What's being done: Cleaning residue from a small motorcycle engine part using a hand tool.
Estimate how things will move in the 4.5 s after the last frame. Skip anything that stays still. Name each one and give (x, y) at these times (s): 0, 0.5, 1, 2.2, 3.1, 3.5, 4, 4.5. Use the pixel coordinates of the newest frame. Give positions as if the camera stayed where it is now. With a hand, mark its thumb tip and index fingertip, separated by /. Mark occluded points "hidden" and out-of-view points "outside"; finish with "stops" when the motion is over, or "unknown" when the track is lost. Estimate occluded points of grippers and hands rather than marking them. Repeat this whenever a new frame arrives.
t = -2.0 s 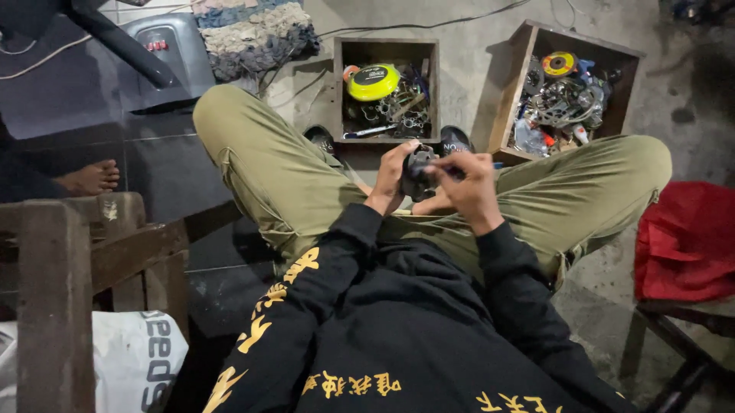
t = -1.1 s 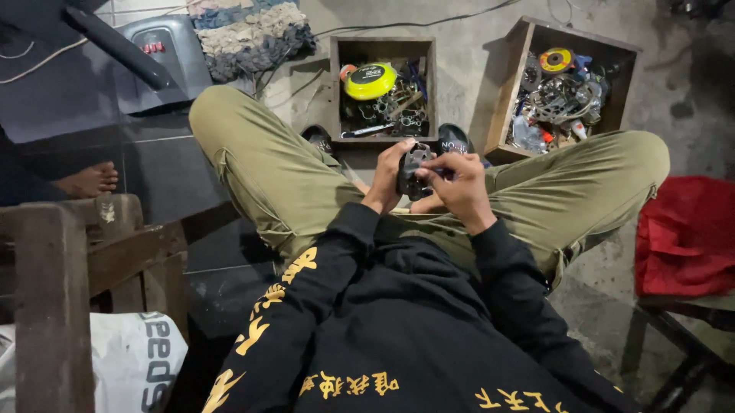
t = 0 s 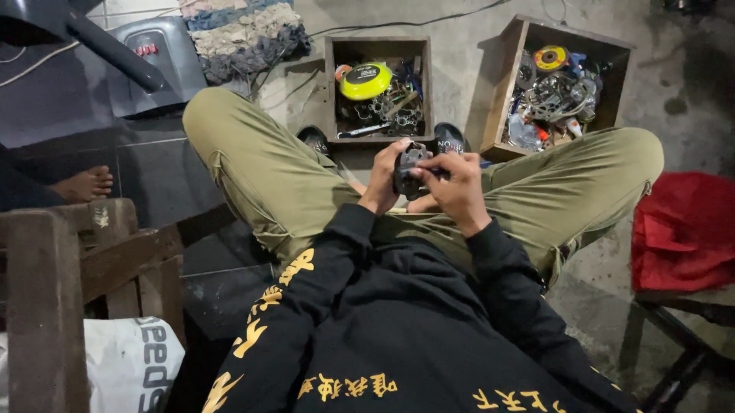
small blue-handled cleaning tool: (434, 172) (443, 164) (441, 162) (431, 152) (419, 173) (427, 165) (426, 177) (428, 160)
left hand: (410, 137)/(414, 148) (411, 138)/(416, 149) (406, 137)/(412, 148) (405, 139)/(413, 149) (395, 136)/(411, 142) (402, 144)/(410, 153) (396, 136)/(404, 144) (402, 143)/(408, 153)
right hand: (413, 173)/(419, 167) (425, 164)/(428, 159) (427, 159)/(429, 156) (421, 153)/(423, 148) (410, 174)/(412, 170) (417, 164)/(416, 158) (413, 175)/(413, 170) (421, 160)/(420, 156)

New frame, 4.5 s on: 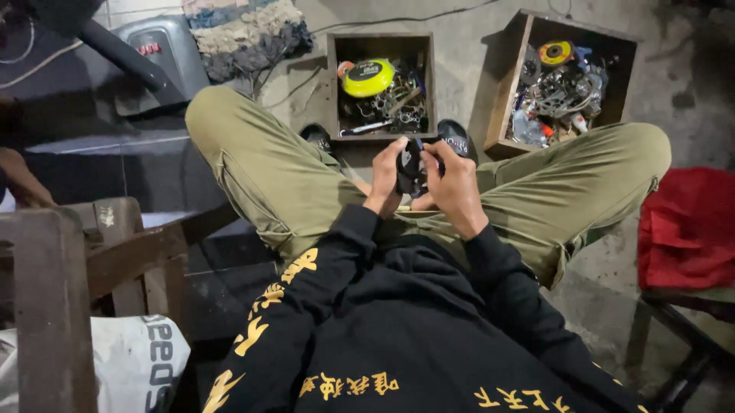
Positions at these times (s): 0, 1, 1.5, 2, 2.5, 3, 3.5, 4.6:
right hand: (425, 156)/(423, 151) (431, 151)/(428, 149) (422, 168)/(418, 166) (430, 154)/(428, 153) (424, 165)/(421, 163) (434, 155)/(430, 156) stops

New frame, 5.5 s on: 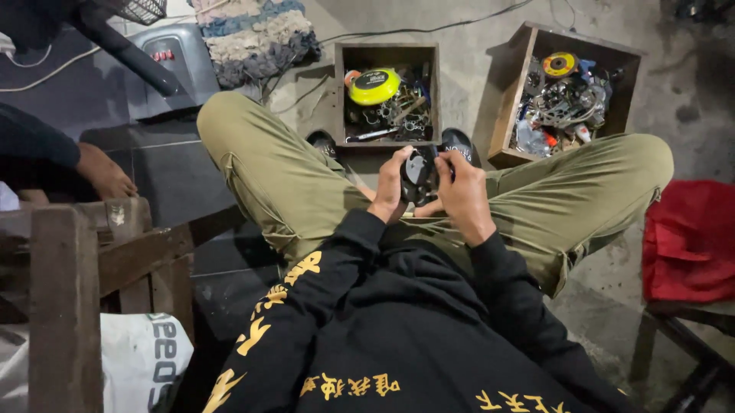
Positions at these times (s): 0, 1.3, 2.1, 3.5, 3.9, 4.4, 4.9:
small blue-handled cleaning tool: (443, 162) (441, 167) (440, 170) (436, 172) (432, 176) (443, 166) (442, 162)
left hand: (404, 146)/(411, 154) (416, 149)/(423, 158) (417, 147)/(423, 159) (414, 146)/(424, 154) (409, 146)/(423, 150) (417, 155)/(427, 152) (424, 162)/(431, 157)
right hand: (438, 162)/(435, 160) (437, 165)/(436, 165) (430, 170)/(428, 173) (432, 171)/(431, 173) (421, 180)/(422, 176) (435, 168)/(433, 164) (437, 168)/(434, 160)

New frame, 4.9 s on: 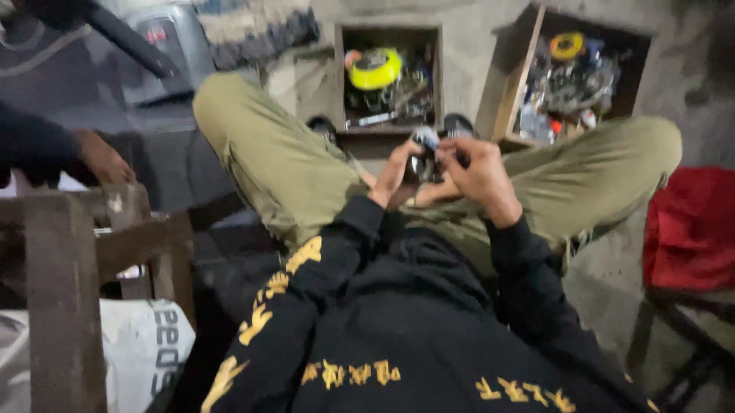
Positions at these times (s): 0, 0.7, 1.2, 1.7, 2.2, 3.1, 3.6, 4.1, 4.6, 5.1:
small blue-handled cleaning tool: (446, 150) (450, 159) (439, 163) (444, 163) (449, 156) (453, 157) (450, 159) (445, 167) stops
left hand: (426, 150)/(434, 145) (422, 134)/(438, 144) (417, 132)/(435, 143) (418, 136)/(433, 145) (416, 128)/(435, 138) (431, 142)/(441, 148) (431, 138)/(440, 147) (420, 135)/(436, 141) stops
right hand: (440, 156)/(437, 148) (434, 161)/(431, 153) (431, 167)/(429, 157) (433, 164)/(428, 154) (437, 158)/(434, 151) (441, 159)/(440, 149) (441, 161)/(440, 152) (436, 168)/(434, 162) (428, 173)/(430, 164) (430, 171)/(432, 165)

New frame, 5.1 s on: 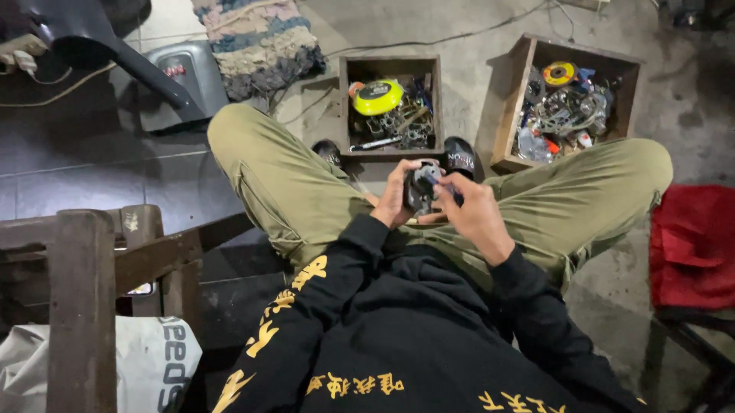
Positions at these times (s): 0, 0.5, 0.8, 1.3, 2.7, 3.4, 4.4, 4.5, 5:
right hand: (432, 190)/(434, 185) (427, 191)/(428, 184) (444, 181)/(444, 176) (445, 180)/(444, 174) (438, 186)/(438, 178) (440, 188)/(441, 180) (440, 184)/(438, 177) (434, 188)/(434, 181) (433, 190)/(431, 180)

